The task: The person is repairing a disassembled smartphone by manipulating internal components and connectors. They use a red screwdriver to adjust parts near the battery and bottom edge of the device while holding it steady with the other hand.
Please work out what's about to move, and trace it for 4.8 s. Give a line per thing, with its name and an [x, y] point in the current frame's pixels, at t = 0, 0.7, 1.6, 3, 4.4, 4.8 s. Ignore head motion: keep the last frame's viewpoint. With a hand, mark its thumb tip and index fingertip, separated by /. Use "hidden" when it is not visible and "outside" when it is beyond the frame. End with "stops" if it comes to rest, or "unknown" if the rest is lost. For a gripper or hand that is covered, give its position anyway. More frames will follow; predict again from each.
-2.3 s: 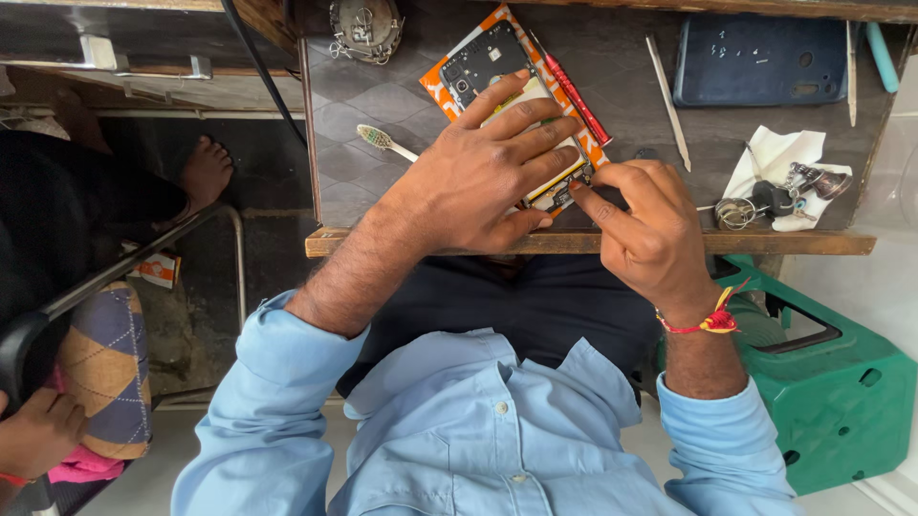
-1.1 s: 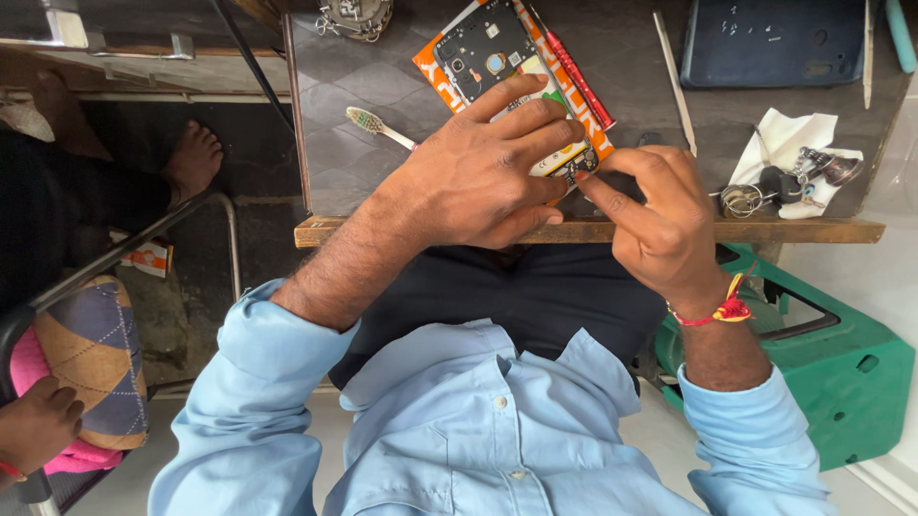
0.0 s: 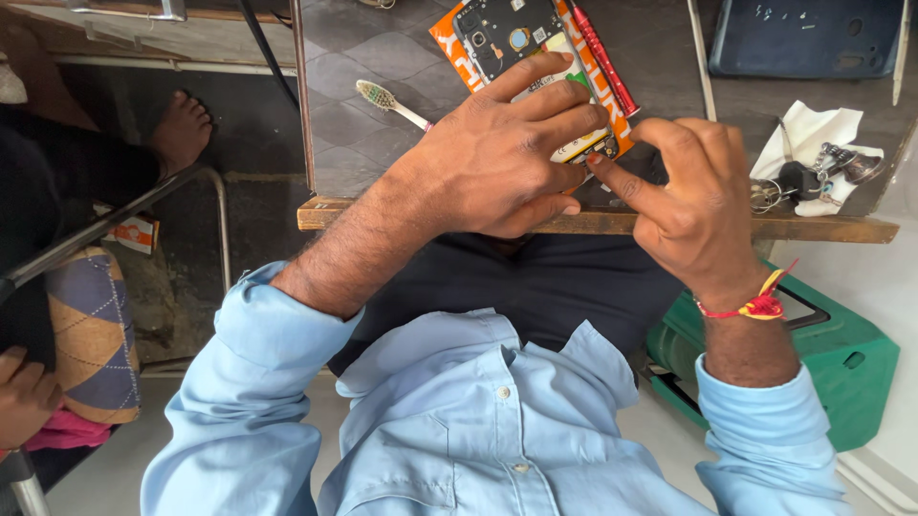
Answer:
opened smartphone with exposed battery: [536, 79] [538, 80] [537, 86] [541, 94] [558, 86] [559, 82]
left hand: [568, 220]/[574, 174] [567, 214]/[569, 178] [565, 218]/[578, 174] [569, 214]/[581, 165] [591, 148]/[609, 135] [590, 154]/[613, 143]
right hand: [643, 191]/[591, 160] [670, 179]/[615, 154] [644, 183]/[596, 154] [634, 199]/[595, 169] [572, 232]/[592, 180] [576, 227]/[592, 177]

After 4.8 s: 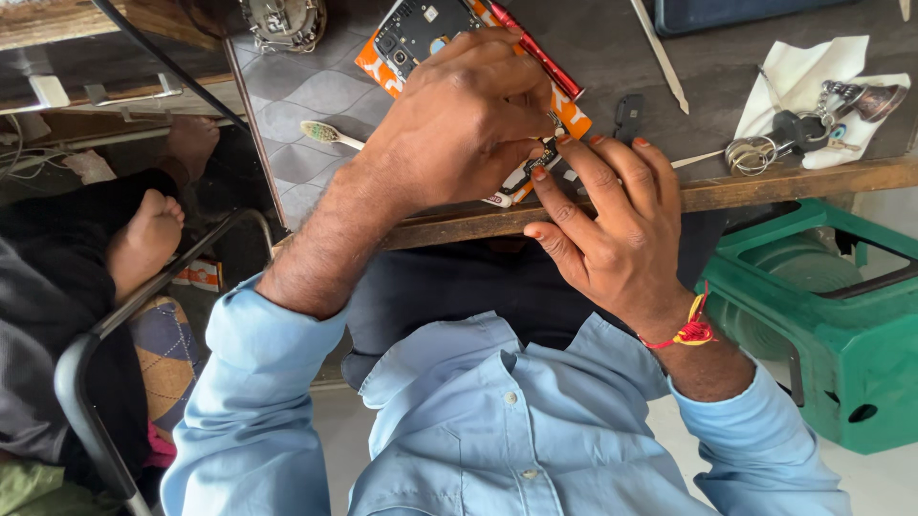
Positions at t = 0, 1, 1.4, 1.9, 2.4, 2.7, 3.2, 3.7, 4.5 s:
left hand: [527, 149]/[544, 134] [541, 145]/[537, 123] [541, 138]/[534, 124] [515, 151]/[544, 133] [525, 145]/[543, 134] [526, 149]/[543, 129] [512, 152]/[535, 134] [503, 171]/[522, 144] [514, 159]/[519, 122]
right hand: [522, 228]/[538, 171] [521, 228]/[544, 182] [521, 228]/[538, 171] [520, 230]/[541, 173] [521, 229]/[537, 171] [518, 231]/[538, 171] [527, 203]/[542, 162] [519, 200]/[535, 156] [517, 205]/[535, 153]

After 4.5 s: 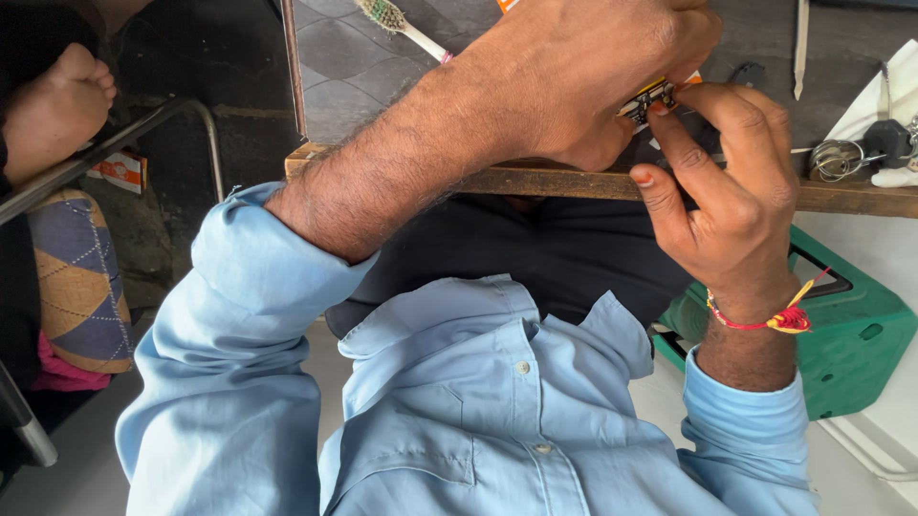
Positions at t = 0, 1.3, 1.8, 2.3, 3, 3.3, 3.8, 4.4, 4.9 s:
left hand: [623, 110]/[657, 67] [634, 116]/[666, 63] [614, 102]/[645, 77] [606, 101]/[648, 76] [603, 99]/[692, 13] [618, 93]/[701, 9] [625, 91]/[703, 12] [642, 84]/[714, 13] [630, 85]/[697, 16]
right hand: [621, 162]/[653, 108] [623, 162]/[653, 104] [622, 170]/[649, 106] [699, 122]/[690, 106] [681, 111]/[659, 101] [683, 110]/[661, 95] [691, 110]/[672, 90] [682, 94]/[662, 87] [684, 99]/[661, 93]

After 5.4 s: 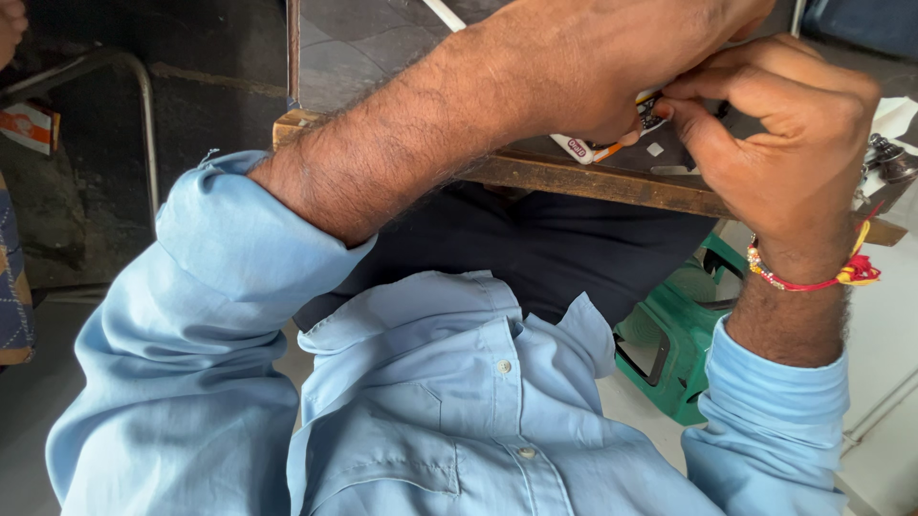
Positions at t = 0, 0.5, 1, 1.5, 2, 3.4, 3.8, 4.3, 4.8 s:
opened smartphone with exposed battery: [620, 34] [619, 45] [624, 31] [625, 98] [632, 105] hidden hidden hidden hidden
left hand: [656, 93]/[725, 38] [646, 109]/[722, 38] [675, 87]/outside [575, 150]/[537, 75] [566, 91]/[607, 49] unknown
right hand: [702, 114]/[688, 98] [696, 132]/[709, 105] [583, 137]/[708, 45] [596, 177]/[705, 103] [611, 191]/[688, 113] unknown

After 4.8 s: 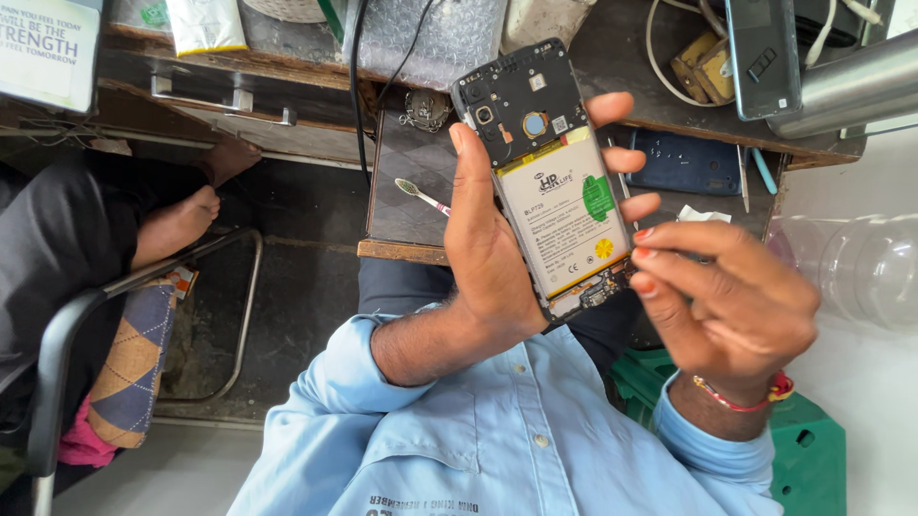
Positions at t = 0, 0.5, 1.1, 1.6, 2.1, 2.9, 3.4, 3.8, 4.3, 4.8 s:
left hand: [450, 134]/[578, 127] [459, 141]/[581, 129] [464, 137]/[576, 127] [465, 136]/[574, 127] [468, 135]/[578, 123] stops
right hand: [634, 267]/[649, 244] [625, 266]/[641, 225] [620, 269]/[631, 232] [624, 260]/[629, 227] [619, 258]/[626, 222] stops

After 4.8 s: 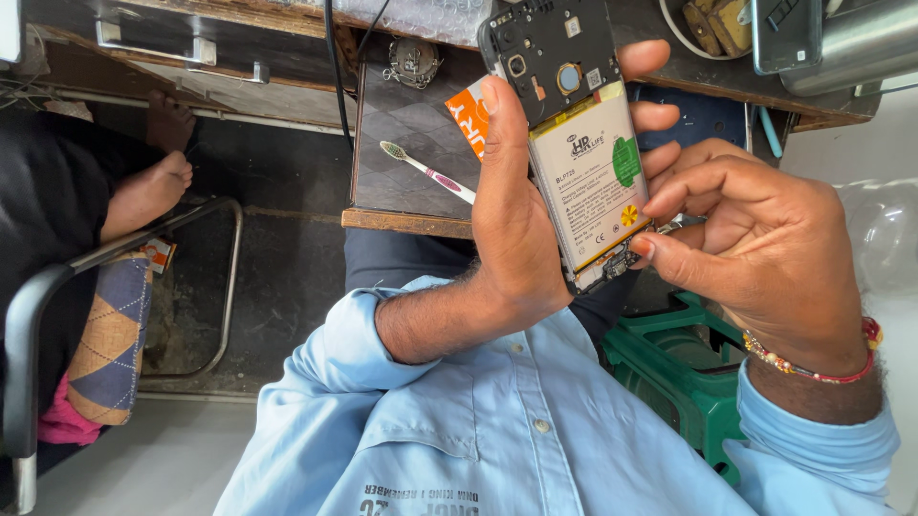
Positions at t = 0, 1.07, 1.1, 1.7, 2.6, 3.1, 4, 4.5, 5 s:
opened smartphone with exposed battery: [569, 142] [571, 141] [568, 141] [561, 147] [534, 172] [541, 168] [531, 139] stops
left hand: [480, 92]/[611, 87] [471, 89]/[610, 81] [467, 89]/[609, 79] [459, 109]/[584, 73] [458, 156]/[536, 120] [481, 114]/[498, 138] [509, 92]/[477, 69] [560, 188]/[539, 173] [565, 189]/[539, 174]
right hand: [639, 243]/[647, 204] [654, 240]/[652, 203] [660, 240]/[655, 201] [621, 251]/[653, 188] [544, 268]/[618, 196] [548, 239]/[605, 193] [530, 213]/[589, 156] [644, 220]/[651, 211] [639, 214]/[649, 203]

